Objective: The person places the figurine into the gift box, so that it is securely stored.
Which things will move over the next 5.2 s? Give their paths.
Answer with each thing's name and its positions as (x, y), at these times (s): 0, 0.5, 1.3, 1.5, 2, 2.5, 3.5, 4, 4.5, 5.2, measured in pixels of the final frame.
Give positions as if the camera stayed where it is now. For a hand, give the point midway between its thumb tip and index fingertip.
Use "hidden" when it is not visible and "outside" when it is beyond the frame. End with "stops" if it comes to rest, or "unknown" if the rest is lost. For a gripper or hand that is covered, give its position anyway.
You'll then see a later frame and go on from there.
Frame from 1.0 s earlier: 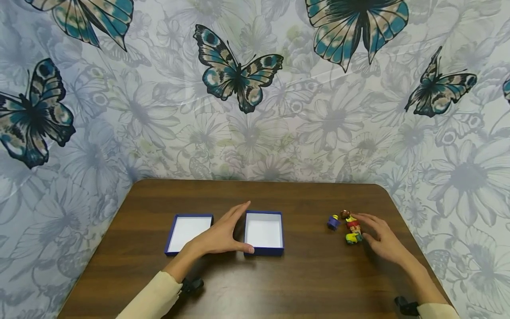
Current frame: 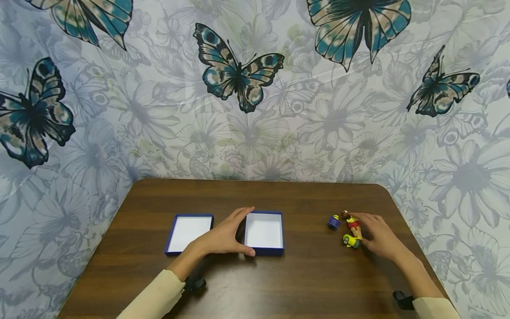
red and tan ice-cream cone figurine: (355, 227) (354, 229) (365, 228) (365, 226) (362, 224) (362, 221) (357, 218) (353, 217) (352, 218) (344, 219)
right hand: (348, 226) (346, 227) (354, 227) (355, 226) (354, 224) (353, 220) (348, 220) (346, 220) (346, 221) (337, 221)

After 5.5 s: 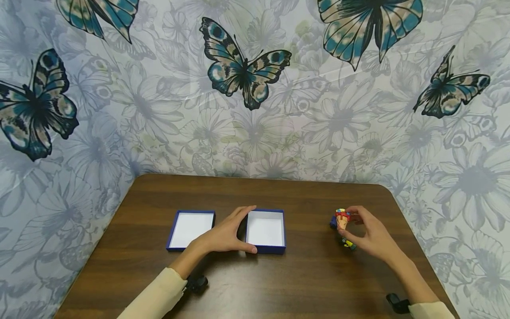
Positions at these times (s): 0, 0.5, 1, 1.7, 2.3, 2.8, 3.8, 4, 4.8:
red and tan ice-cream cone figurine: (343, 219) (335, 219) (328, 218) (319, 219) (315, 217) (307, 219) (289, 221) (283, 221) (269, 226)
right hand: (336, 221) (329, 221) (322, 221) (313, 221) (308, 220) (300, 223) (283, 224) (277, 225) (263, 228)

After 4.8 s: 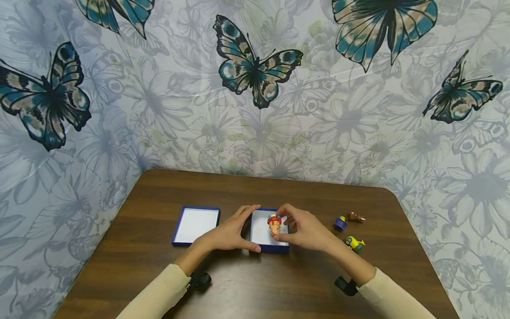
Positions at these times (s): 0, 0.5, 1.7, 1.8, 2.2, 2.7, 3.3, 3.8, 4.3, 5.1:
red and tan ice-cream cone figurine: (275, 224) (269, 226) (260, 232) (259, 232) (256, 235) stops
right hand: (269, 226) (263, 227) (255, 233) (255, 234) (255, 237) (256, 236) (262, 228) (279, 220) (302, 221) (335, 240)

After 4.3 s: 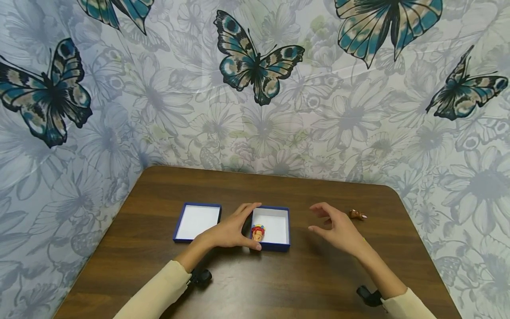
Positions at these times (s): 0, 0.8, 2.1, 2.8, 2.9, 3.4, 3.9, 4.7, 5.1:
yellow minion figurine: (355, 241) (355, 241) (356, 242) (352, 231) (351, 229) (346, 227) (341, 226) (327, 226) (318, 227)
right hand: (304, 219) (337, 237) (345, 242) (343, 230) (344, 228) (339, 227) (334, 226) (320, 226) (311, 227)

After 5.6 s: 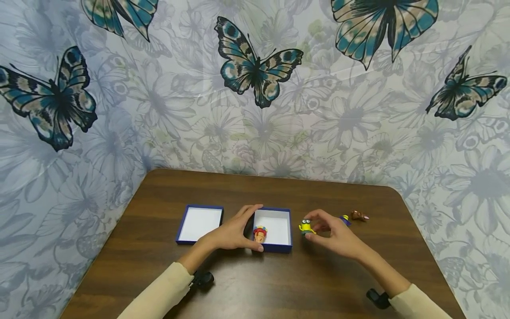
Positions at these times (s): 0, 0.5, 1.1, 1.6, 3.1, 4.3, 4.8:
yellow minion figurine: (306, 227) (295, 228) (283, 226) (278, 228) (273, 235) stops
right hand: (299, 228) (288, 228) (276, 226) (270, 228) (266, 236) (266, 237) (274, 226)

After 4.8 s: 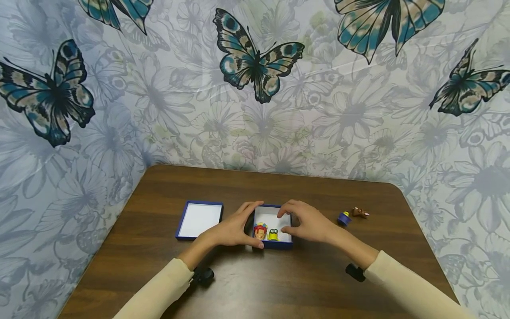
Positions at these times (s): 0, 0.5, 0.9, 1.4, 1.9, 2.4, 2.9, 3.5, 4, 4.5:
right hand: (274, 223) (295, 217) (313, 215) (331, 214) (336, 219) (334, 217) stops

